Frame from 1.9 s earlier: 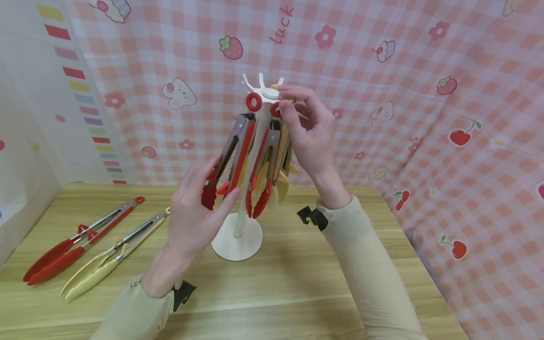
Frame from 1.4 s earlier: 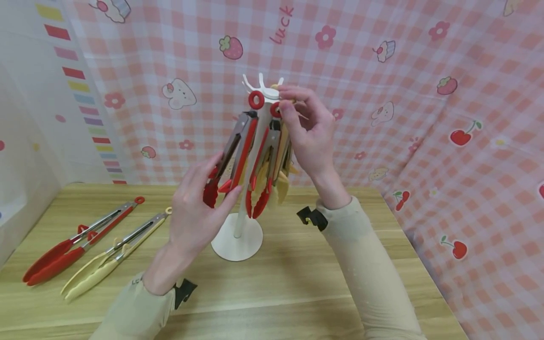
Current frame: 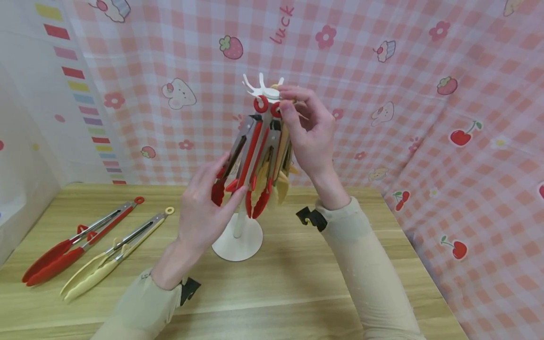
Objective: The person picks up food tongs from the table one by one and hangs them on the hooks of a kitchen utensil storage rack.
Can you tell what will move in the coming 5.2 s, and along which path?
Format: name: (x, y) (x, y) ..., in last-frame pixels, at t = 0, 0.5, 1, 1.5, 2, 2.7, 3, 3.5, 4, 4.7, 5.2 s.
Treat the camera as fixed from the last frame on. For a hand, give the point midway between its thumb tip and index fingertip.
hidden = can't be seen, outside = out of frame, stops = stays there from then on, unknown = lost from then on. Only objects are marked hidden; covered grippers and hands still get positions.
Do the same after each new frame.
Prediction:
red silicone-tipped steel tongs: (241, 156) (246, 157) (248, 157) (249, 157) (250, 158) (251, 157) (251, 157) (251, 158) (252, 157) (258, 159) (258, 159)
left hand: (239, 171) (243, 171) (245, 175) (245, 177) (246, 178) (247, 178) (246, 179) (245, 180) (241, 182) (225, 187) (209, 187)

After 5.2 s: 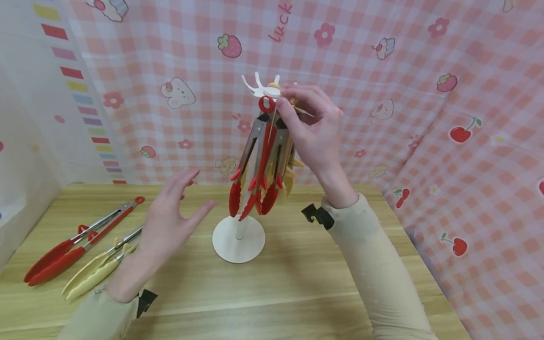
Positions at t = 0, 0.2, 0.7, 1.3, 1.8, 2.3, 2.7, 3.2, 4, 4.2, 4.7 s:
red silicone-tipped steel tongs: (82, 241) (82, 241) (82, 241) (82, 241) (82, 241) (82, 241) (82, 241) (97, 231) stops
left hand: (209, 187) (202, 187) (179, 190) (158, 195) (140, 202) (127, 209) (119, 214) (112, 221) (106, 228) stops

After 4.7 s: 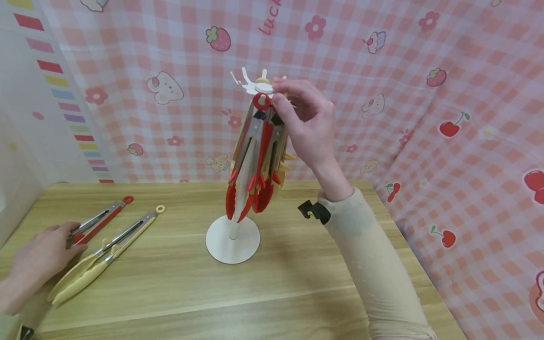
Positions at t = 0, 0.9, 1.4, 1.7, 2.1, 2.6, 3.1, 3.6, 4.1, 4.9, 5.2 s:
red silicone-tipped steel tongs: (77, 236) (83, 221) (98, 207) (106, 203) (117, 199) (130, 197) (149, 192) (160, 185) (171, 174) (181, 158) (184, 154)
left hand: (90, 233) (94, 220) (106, 209) (111, 208) (120, 205) (133, 201) (161, 201) (174, 197) (183, 191) (195, 176) (196, 171)

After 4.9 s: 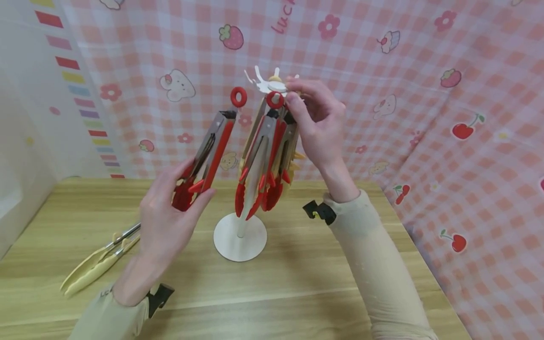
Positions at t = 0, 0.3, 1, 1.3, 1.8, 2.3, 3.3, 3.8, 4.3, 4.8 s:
red silicone-tipped steel tongs: (209, 156) (211, 151) (219, 143) (220, 143) (223, 144) (226, 147) (234, 152) (236, 152) stops
left hand: (207, 174) (208, 169) (215, 162) (216, 161) (220, 162) (222, 164) (228, 170) (230, 170) (232, 170) (234, 169)

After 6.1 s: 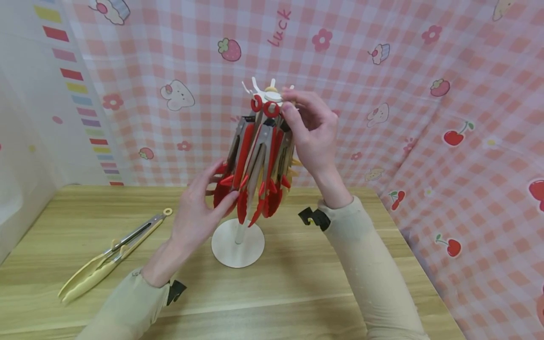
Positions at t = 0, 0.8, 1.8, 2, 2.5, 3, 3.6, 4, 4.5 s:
red silicone-tipped steel tongs: (240, 159) (250, 164) stops
left hand: (232, 176) (222, 181) (198, 187) (193, 189) (181, 195) (168, 201) (158, 211) (155, 217) (152, 226)

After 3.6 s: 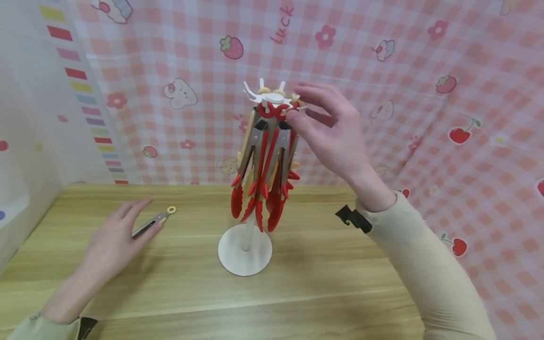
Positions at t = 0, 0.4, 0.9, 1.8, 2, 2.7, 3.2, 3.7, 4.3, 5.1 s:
yellow silicone-tipped steel tongs: (141, 231) (141, 231) (141, 231) (138, 236) (138, 236) (138, 236) (138, 236) (138, 235) (140, 232) (155, 219)
left hand: (161, 209) (158, 215) (156, 224) (153, 229) (152, 229) (147, 233) (146, 233) (146, 233) (149, 229) (163, 214)
right hand: (291, 106) (279, 107) stops

